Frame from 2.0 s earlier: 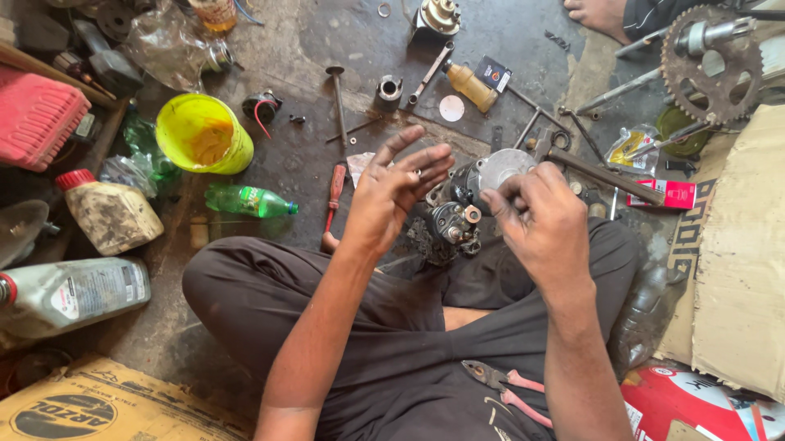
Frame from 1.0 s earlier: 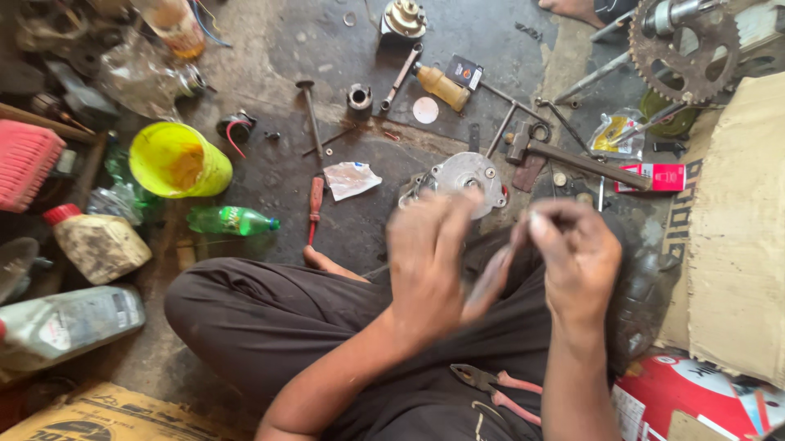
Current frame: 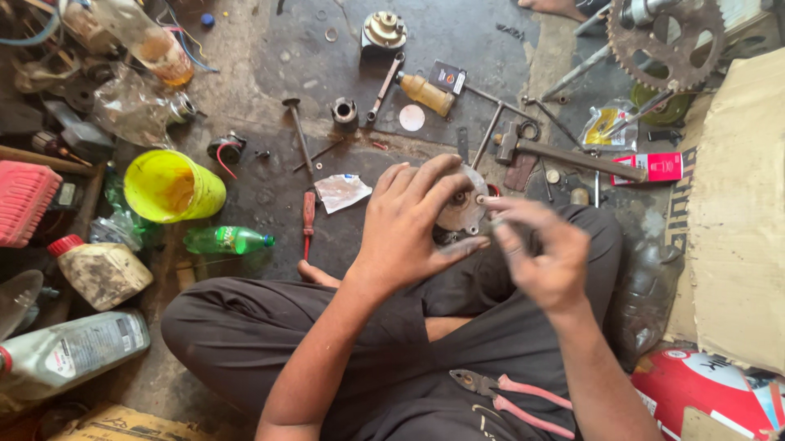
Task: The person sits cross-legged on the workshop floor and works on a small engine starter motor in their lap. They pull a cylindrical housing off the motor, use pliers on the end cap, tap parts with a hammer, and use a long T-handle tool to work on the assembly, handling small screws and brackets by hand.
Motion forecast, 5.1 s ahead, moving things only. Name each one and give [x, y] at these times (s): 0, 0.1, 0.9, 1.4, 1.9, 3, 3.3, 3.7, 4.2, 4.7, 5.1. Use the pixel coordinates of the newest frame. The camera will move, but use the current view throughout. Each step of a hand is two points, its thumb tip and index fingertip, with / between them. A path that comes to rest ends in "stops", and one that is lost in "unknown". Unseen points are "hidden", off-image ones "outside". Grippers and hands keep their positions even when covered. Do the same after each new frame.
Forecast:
long T-handle socket wrench: [487, 135] [487, 135] [487, 135] [487, 135] [487, 135] [490, 121] [519, 123] [667, 127] [646, 142] [619, 140] [606, 133]
small silver screw: [493, 218] [510, 207] [509, 197] [499, 192] [477, 195] hidden hidden [485, 193] hidden hidden hidden
left hand: [477, 241]/[462, 179] [483, 238]/[461, 177] [495, 227]/[480, 175] outside outside [476, 205]/[482, 189] [485, 202]/[475, 187] [493, 207]/[485, 173] [495, 202]/[482, 181] [493, 209]/[486, 181] [488, 197]/[487, 176]
right hand: [501, 220]/[504, 211] [509, 212]/[515, 203] [515, 205]/[518, 188] [501, 206]/[504, 186] [484, 206]/[487, 189] [467, 140]/[483, 141] [512, 111]/[514, 113] [622, 136]/[648, 99] [580, 166]/[575, 129] [548, 177]/[551, 153] [618, 175]/[632, 107]

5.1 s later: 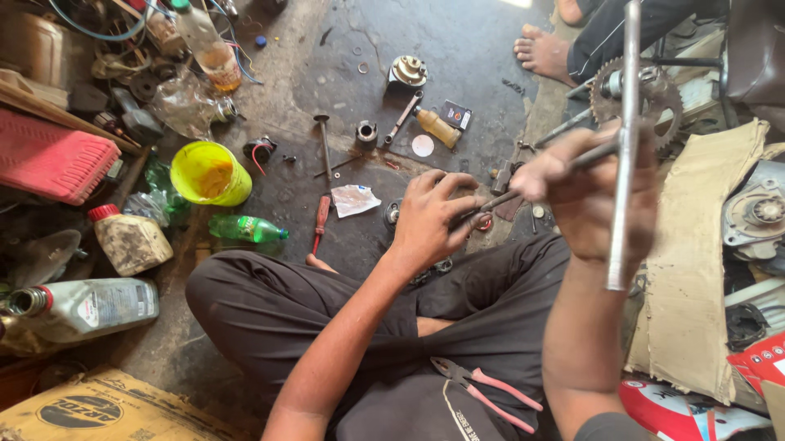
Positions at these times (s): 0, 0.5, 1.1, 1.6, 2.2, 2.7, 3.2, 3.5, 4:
long T-handle socket wrench: [570, 165] [566, 179] [567, 190] [566, 184] [550, 191] [538, 193] [551, 198] [558, 214] [566, 193]
left hand: [480, 219]/[481, 201] [482, 225]/[476, 206] [481, 228]/[477, 185] [476, 226]/[468, 183] [481, 231]/[469, 180] [485, 218]/[477, 178] [484, 223]/[486, 175] [448, 240]/[428, 163] [439, 231]/[426, 184]
right hand: [580, 201]/[593, 151] [624, 186]/[622, 126] [598, 171]/[593, 137] [625, 137]/[559, 147] [593, 158]/[585, 163] [547, 160]/[603, 137] [558, 172]/[629, 181] [567, 207]/[649, 200] [564, 210]/[609, 169]

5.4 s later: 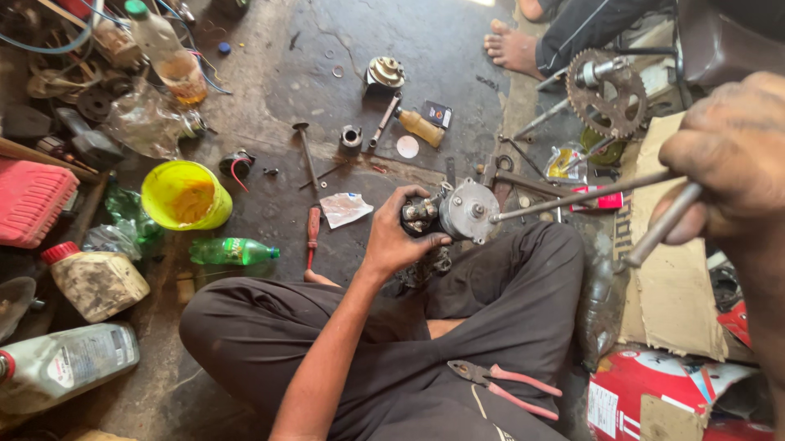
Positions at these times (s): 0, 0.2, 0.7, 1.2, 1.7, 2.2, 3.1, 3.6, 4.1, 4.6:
starter motor with silver end cap: [456, 212] [452, 210] [453, 222] [449, 224] [446, 209] [440, 212] stops
long T-handle socket wrench: [601, 191] [595, 182] [571, 193] [559, 193] [590, 181] [546, 169] [543, 169] [517, 149] [522, 152] [523, 164]
left hand: [449, 239]/[422, 194] [447, 236]/[419, 192] [466, 250]/[485, 182] [460, 248]/[474, 180] [450, 228]/[456, 176] [436, 204]/[439, 184] [435, 218]/[438, 187] [449, 242]/[441, 175] [446, 238]/[446, 169] [444, 237]/[448, 172]
right hand: [643, 240]/[667, 157] [618, 216]/[654, 145] [588, 235]/[603, 161] [581, 184]/[624, 150] [615, 205]/[652, 146] [550, 192]/[588, 126] [655, 144]/[600, 198] [564, 140]/[507, 133] [548, 142]/[527, 105] [560, 149]/[555, 144]

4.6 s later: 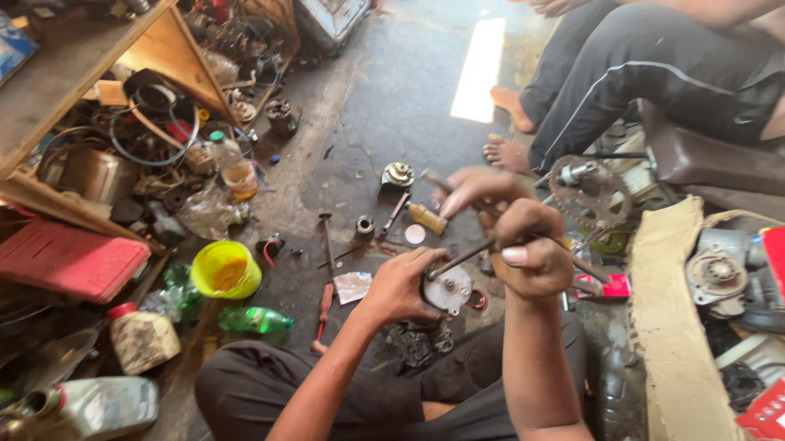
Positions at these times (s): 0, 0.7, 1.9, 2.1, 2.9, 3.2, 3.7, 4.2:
starter motor with silver end cap: [442, 288] [463, 284] [463, 282] [461, 282] [457, 285] [455, 288] stops
long T-handle socket wrench: [481, 247] [499, 244] [484, 249] [481, 247] [505, 248] [508, 251] [495, 254] [478, 260]
left hand: [447, 318]/[449, 256] [466, 294]/[460, 244] [470, 314]/[457, 246] [467, 315]/[455, 246] [465, 317]/[453, 250] [463, 319]/[453, 253] stops
right hand: [508, 236]/[506, 232] [505, 189]/[541, 219] [469, 259]/[523, 222] [446, 242]/[510, 223] [499, 271]/[548, 213] [505, 297]/[546, 223] [564, 333]/[525, 241] [562, 338]/[501, 253]

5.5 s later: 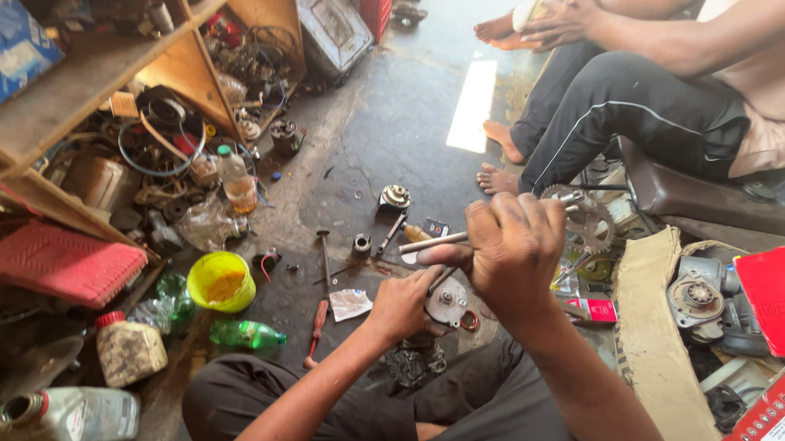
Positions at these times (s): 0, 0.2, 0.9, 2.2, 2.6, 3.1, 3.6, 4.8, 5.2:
starter motor with silver end cap: [439, 304] [439, 302] [441, 302] [457, 320] [452, 320] [447, 321] [446, 321] [432, 325] [409, 329]
long T-handle socket wrench: [456, 260] [455, 258] [464, 262] [491, 293] [485, 289] stops
hammer: [500, 279] [500, 279] [500, 279] [500, 279] [500, 279] [500, 279] [500, 279] [500, 279] [526, 278]
left hand: [442, 332]/[437, 269] [443, 332]/[439, 266] [444, 327]/[438, 264] [435, 351]/[429, 308] [431, 351]/[428, 309] [431, 352]/[427, 307] [440, 349]/[426, 292] [420, 359]/[411, 341] [385, 358]/[374, 346]
right hand: [415, 249]/[476, 230] [421, 254]/[463, 228] [445, 243]/[475, 227] [502, 333]/[506, 281] [455, 352]/[466, 284] [447, 304]/[438, 291] [444, 314]/[436, 299] [535, 359]/[540, 353] [516, 314]/[516, 309]

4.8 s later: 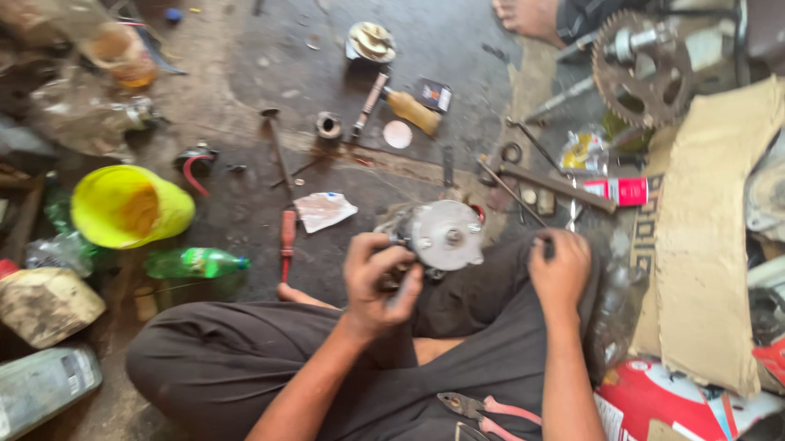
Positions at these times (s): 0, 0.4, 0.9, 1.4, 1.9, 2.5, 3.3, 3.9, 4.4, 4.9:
starter motor with silver end cap: [432, 239] [402, 246] [403, 238] [410, 233] [408, 237] [418, 228] [441, 223] [445, 218] stops
long thin metal bolt: hidden hidden hidden hidden hidden [566, 228] [493, 241] [489, 241] [495, 242] [495, 236]
left hand: [416, 268]/[405, 253] [376, 272]/[361, 261] [378, 259]/[363, 248] [388, 254]/[374, 243] [384, 260]/[369, 247] [392, 248]/[382, 235] [435, 252]/[352, 224] [466, 237]/[375, 225] [468, 236]/[378, 223] [462, 240]/[377, 222]
right hand: [537, 237]/[544, 231] [520, 187]/[521, 182] [498, 199]/[508, 192] [551, 178]/[553, 174] [564, 175]/[558, 161] [554, 226]/[550, 215] [498, 242]/[503, 227] [497, 247]/[501, 237] [498, 240]/[510, 230] [489, 239]/[517, 241]

